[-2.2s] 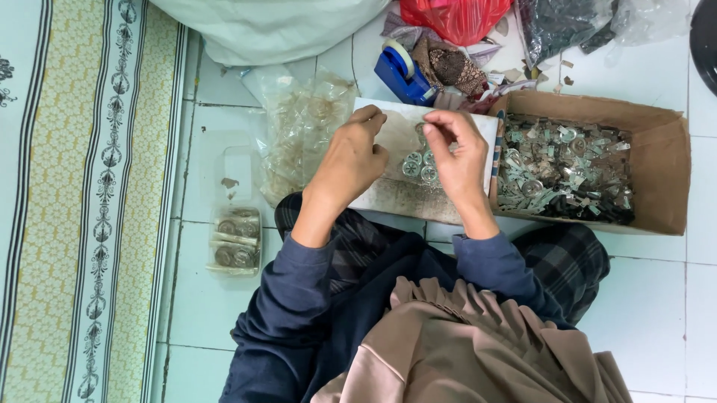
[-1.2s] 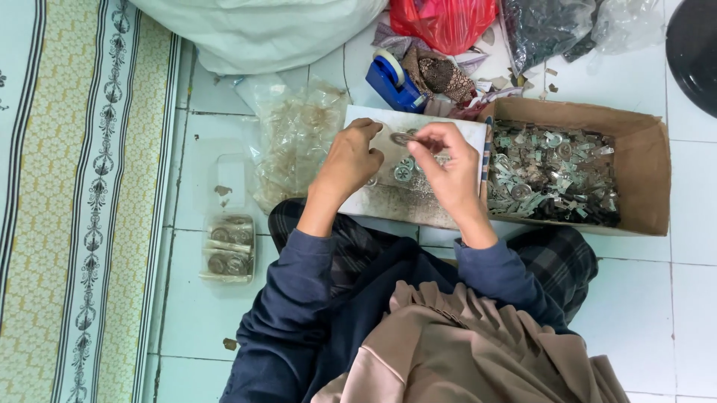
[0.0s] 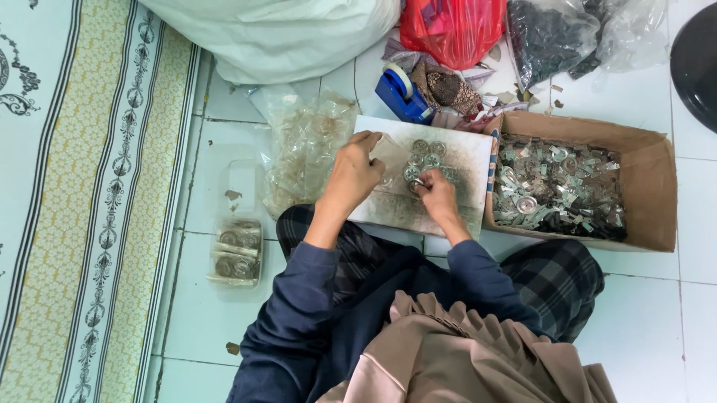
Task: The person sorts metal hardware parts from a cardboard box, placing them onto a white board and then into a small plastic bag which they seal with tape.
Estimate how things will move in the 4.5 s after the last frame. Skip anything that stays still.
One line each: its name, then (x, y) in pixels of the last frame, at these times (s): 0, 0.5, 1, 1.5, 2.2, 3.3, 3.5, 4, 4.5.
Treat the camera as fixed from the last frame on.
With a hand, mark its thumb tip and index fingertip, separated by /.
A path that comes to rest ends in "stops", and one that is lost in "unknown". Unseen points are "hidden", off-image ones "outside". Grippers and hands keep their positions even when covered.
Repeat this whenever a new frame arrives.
small clear plastic bag: (389, 159) (395, 160) (391, 162) (397, 165) (399, 162) (414, 166) (401, 172) (401, 166) (411, 164)
round metal disc: (431, 162) (429, 171) (428, 178) (444, 160) hidden hidden hidden hidden hidden
round metal disc: hidden hidden hidden hidden hidden (444, 166) (444, 164) (465, 160) hidden
left hand: (374, 162)/(377, 133) (377, 166)/(384, 135) (374, 167)/(381, 135) (384, 174)/(389, 141) (383, 165)/(391, 133) (395, 180)/(406, 140) (387, 176)/(393, 144) (386, 173)/(390, 139) (396, 177)/(403, 137)
right hand: (415, 189)/(422, 176) (411, 153)/(415, 140) (421, 180)/(436, 173) (449, 162)/(453, 159) (412, 178)/(415, 175) (448, 147)/(448, 138) (428, 168)/(434, 154) (442, 160)/(449, 152) (447, 131)/(447, 123)

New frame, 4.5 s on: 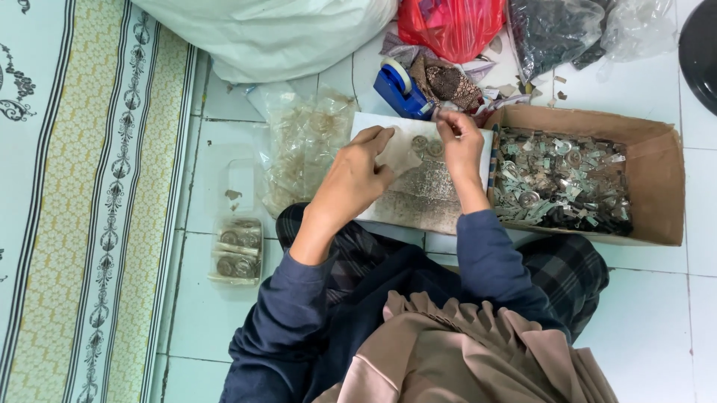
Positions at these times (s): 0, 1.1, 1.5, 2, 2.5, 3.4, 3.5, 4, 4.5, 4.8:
small clear plastic bag: (399, 156) (404, 149) (402, 148) (408, 145) (403, 142) (394, 150) (395, 146) (397, 149) (391, 158) (395, 153)
round metal disc: (420, 143) (417, 140) (416, 139) (443, 147) (436, 108) hidden hidden hidden hidden hidden
round metal disc: (436, 148) hidden hidden hidden hidden (440, 133) (429, 129) hidden hidden hidden
left hand: (383, 169)/(391, 128) (386, 160)/(391, 124) (383, 163)/(388, 126) (388, 156)/(395, 119) (382, 157)/(387, 120) (377, 155)/(379, 122) (379, 153)/(381, 120) (380, 150)/(382, 116) (357, 162)/(352, 140) (358, 181)/(356, 163)
right hand: (441, 122)/(440, 113) (420, 130)/(423, 113) (420, 137)/(415, 125) (438, 152)/(439, 141) (430, 118)/(431, 105) (445, 130)/(450, 123) (439, 125)/(443, 116) (395, 168)/(398, 126) (412, 153)/(409, 151) (403, 146)/(402, 141)

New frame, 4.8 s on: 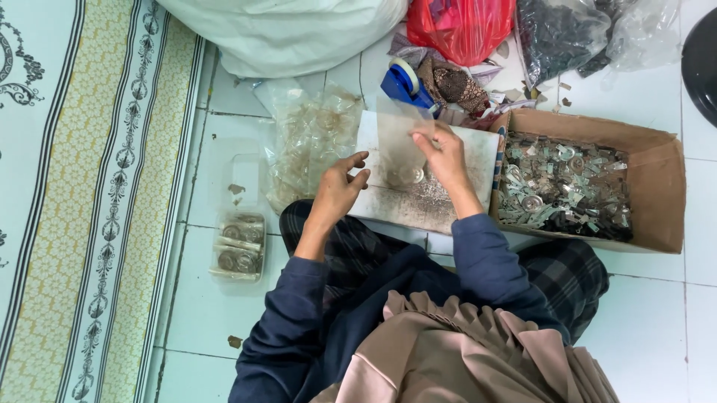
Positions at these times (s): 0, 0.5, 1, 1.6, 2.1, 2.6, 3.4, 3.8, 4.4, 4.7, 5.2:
small clear plastic bag: (403, 146) (407, 194) (403, 198) (403, 195) (403, 195) (406, 182) (404, 170) stops
left hand: (366, 173)/(364, 154) (366, 197)/(366, 167) (380, 194)/(404, 179) (384, 181)/(401, 168) (370, 211)/(392, 197) (387, 218)/(397, 209) (403, 209)/(409, 183) (387, 205)/(401, 188) (388, 180)/(389, 179) (383, 177)/(384, 170) (393, 184)/(401, 175)
right hand: (411, 139)/(410, 133) (417, 206)/(407, 203) (437, 205)/(417, 193) (427, 191)/(410, 169) (432, 223)/(412, 203) (412, 217)/(407, 204) (417, 195)/(415, 181) (404, 201)/(415, 184) (417, 191)/(423, 196) (412, 188)/(423, 190) (414, 188)/(418, 176)

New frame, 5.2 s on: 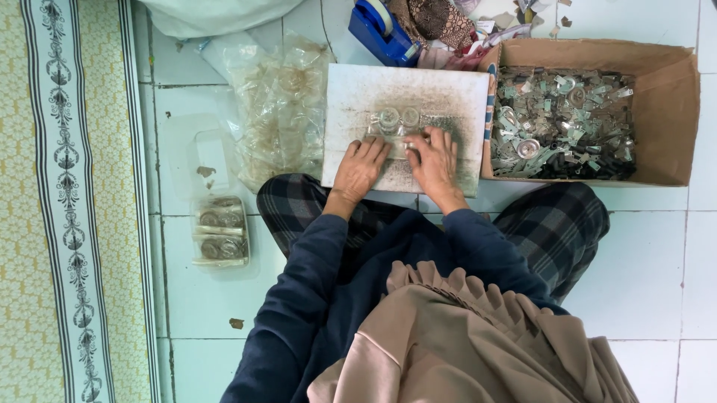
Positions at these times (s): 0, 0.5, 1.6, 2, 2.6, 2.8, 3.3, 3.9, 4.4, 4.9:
left hand: (382, 153)/(391, 143) (382, 150)/(387, 147) (380, 159)/(370, 160) (382, 158)/(386, 156) (381, 153)/(375, 151) (379, 148)/(374, 145) (384, 149)/(400, 147) stops
right hand: (407, 154)/(410, 140) (404, 158)/(406, 145) (416, 158)/(422, 156) (416, 159)/(418, 155) (414, 155)/(418, 149) (414, 146)/(423, 145) (420, 132)/(428, 129) (411, 62)/(415, 61) (418, 62)/(424, 62) (425, 74)/(430, 78)

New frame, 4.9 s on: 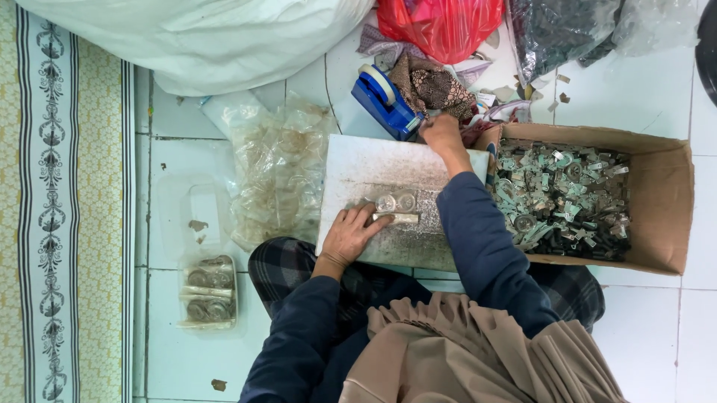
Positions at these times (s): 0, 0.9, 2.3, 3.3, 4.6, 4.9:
small clear plastic bag: (395, 208) (384, 219) (359, 240) (132, 372) (198, 364) (198, 364)
brown patterned cloth: (432, 88) (432, 88) (432, 88) (432, 88) (449, 82) (445, 75)
left hand: (375, 219)/(391, 215) (378, 219)/(390, 215) (362, 221)/(365, 205) (202, 312)/(175, 304) (420, 242)/(428, 230) (416, 242)/(423, 227)
right hand: (421, 128)/(426, 130) (408, 213)/(409, 207) (397, 194)/(411, 181) (225, 325)/(212, 309) (455, 120)/(445, 109) (454, 108)/(454, 102)

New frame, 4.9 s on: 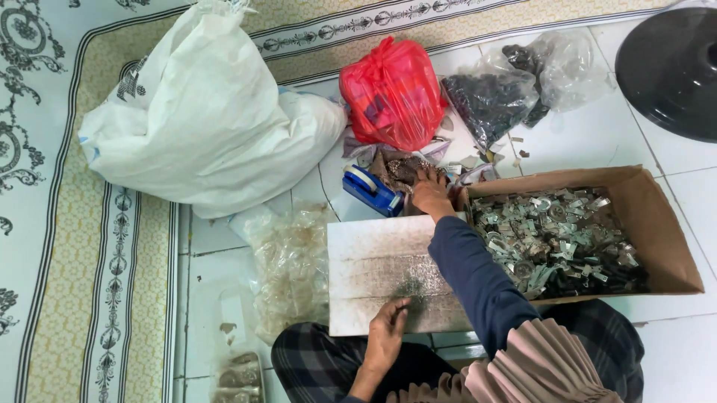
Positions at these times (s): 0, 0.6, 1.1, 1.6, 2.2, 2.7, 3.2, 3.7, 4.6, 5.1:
brown patterned cloth: (406, 172) (406, 321) (394, 352) (427, 328) (442, 348) (436, 327) (418, 230) (412, 148) (407, 158) (407, 158)
left hand: (405, 313)/(409, 298) (376, 293)/(408, 290) (385, 321)/(380, 300) (450, 360)/(449, 336) (463, 380)/(471, 379) (428, 333)/(432, 327) (398, 210)/(402, 203) (417, 132)/(401, 112) (491, 285)/(490, 261) (486, 263)/(487, 250)
right hand: (422, 194)/(422, 190) (424, 340)/(408, 322) (399, 378)/(396, 334) (454, 328)/(458, 293) (464, 333)/(444, 318) (460, 347)/(433, 326) (448, 341)/(430, 334) (462, 340)/(450, 324) (502, 248)/(498, 242) (498, 265)/(495, 260)

